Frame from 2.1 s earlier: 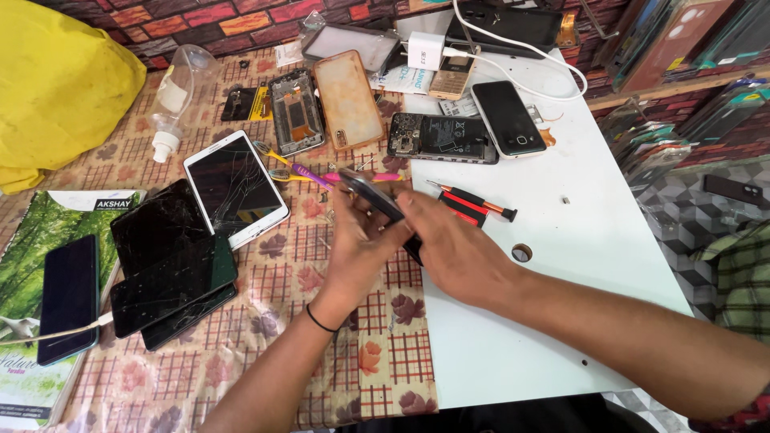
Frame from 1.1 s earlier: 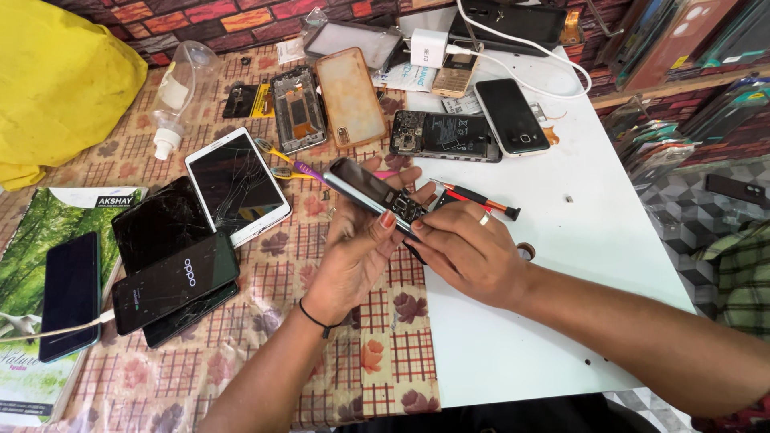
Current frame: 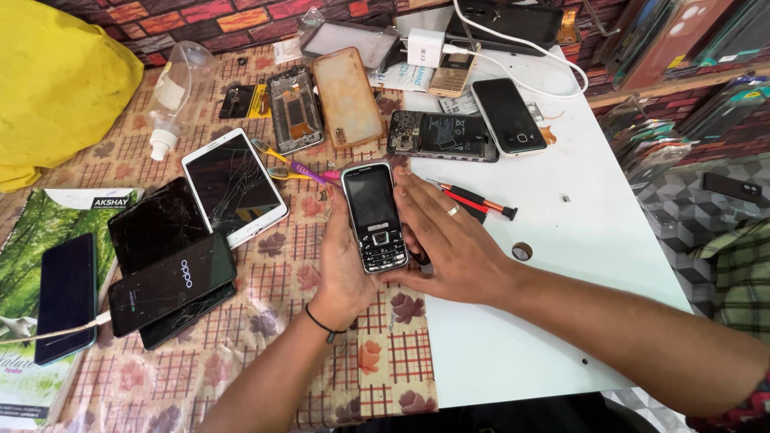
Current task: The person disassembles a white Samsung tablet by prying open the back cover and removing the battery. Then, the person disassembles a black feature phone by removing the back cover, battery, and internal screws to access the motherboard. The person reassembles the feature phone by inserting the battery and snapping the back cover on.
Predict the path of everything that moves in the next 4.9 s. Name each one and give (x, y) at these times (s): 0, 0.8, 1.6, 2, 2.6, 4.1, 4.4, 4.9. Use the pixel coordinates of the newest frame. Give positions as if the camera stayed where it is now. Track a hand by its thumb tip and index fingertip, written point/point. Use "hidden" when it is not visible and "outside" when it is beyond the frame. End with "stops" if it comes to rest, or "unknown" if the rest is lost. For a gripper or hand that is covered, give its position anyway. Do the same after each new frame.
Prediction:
black feature phone: (374, 218) (375, 219) (353, 202) (355, 207) (353, 217) (378, 211) (377, 213) (387, 218)
red phone battery: (467, 206) (467, 206) (467, 206) (442, 222) hidden (421, 205) (417, 204) (399, 233)
orange and black screwdriver: (474, 198) (474, 198) (474, 198) (460, 193) (445, 187) (452, 248) stops
left hand: (332, 194)/(398, 205) (337, 198)/(391, 199) (328, 179)/(344, 170) (330, 182)/(350, 180) (331, 184)/(372, 184) (348, 193)/(394, 198) (346, 192)/(391, 194) (357, 195)/(403, 196)
right hand: (386, 289)/(402, 185) (389, 287)/(392, 189) (469, 167)/(456, 163) (455, 226)/(426, 202) (473, 227)/(455, 212) (427, 193)/(426, 169) (425, 195)/(426, 169) (423, 222)/(407, 201)

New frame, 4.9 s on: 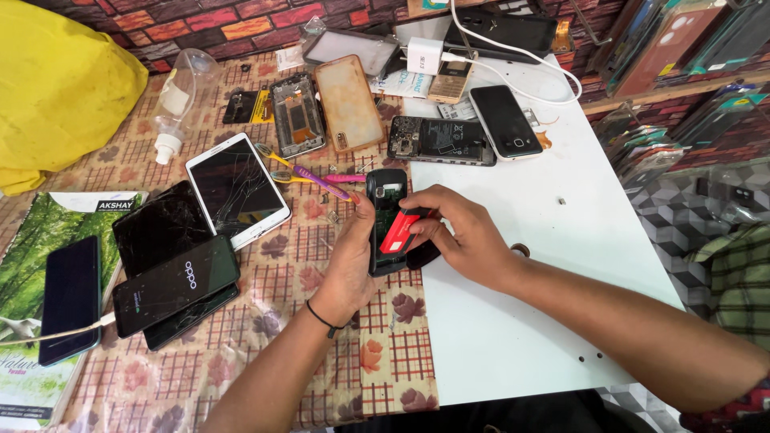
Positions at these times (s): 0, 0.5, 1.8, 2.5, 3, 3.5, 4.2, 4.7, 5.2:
red phone battery: (399, 231) (399, 232) (425, 208) (413, 217) (408, 227) (397, 246) (388, 242) (385, 241) (400, 235)
left hand: (357, 197)/(402, 199) (358, 201)/(406, 205) (350, 194)/(400, 201) (361, 196)/(414, 195) (371, 205)/(414, 197) (366, 204)/(406, 207) (354, 201)/(400, 203) (350, 201)/(391, 195) (356, 207)/(394, 181)
right hand: (422, 224)/(406, 204) (419, 226)/(408, 207) (436, 203)/(426, 180) (426, 210)/(430, 191) (422, 218)/(420, 201) (406, 239)/(407, 219) (399, 250)/(400, 230) (395, 247)/(401, 216) (404, 240)/(403, 225)

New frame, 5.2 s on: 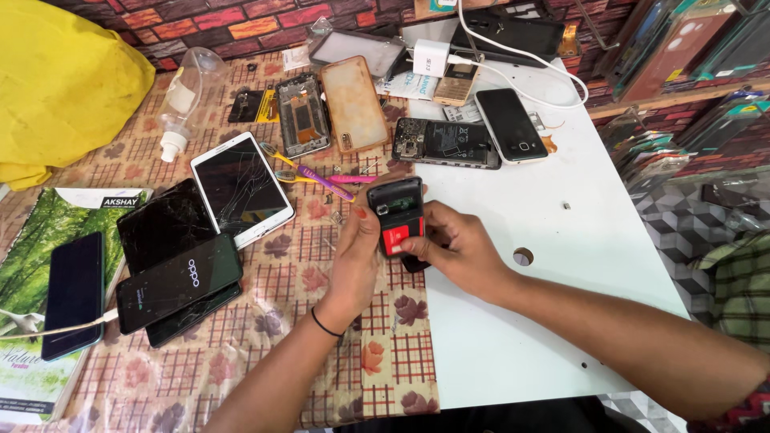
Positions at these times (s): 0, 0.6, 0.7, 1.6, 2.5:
red phone battery: (403, 237) (419, 224) (419, 224) hidden hidden
left hand: (359, 209)/(398, 183) (401, 222)/(391, 203) (401, 222)/(392, 203) (407, 222)/(408, 189) (404, 223)/(410, 202)
right hand: (406, 243)/(405, 227) (410, 234)/(413, 213) (408, 235)/(411, 214) (432, 217)/(420, 205) (429, 223)/(419, 209)

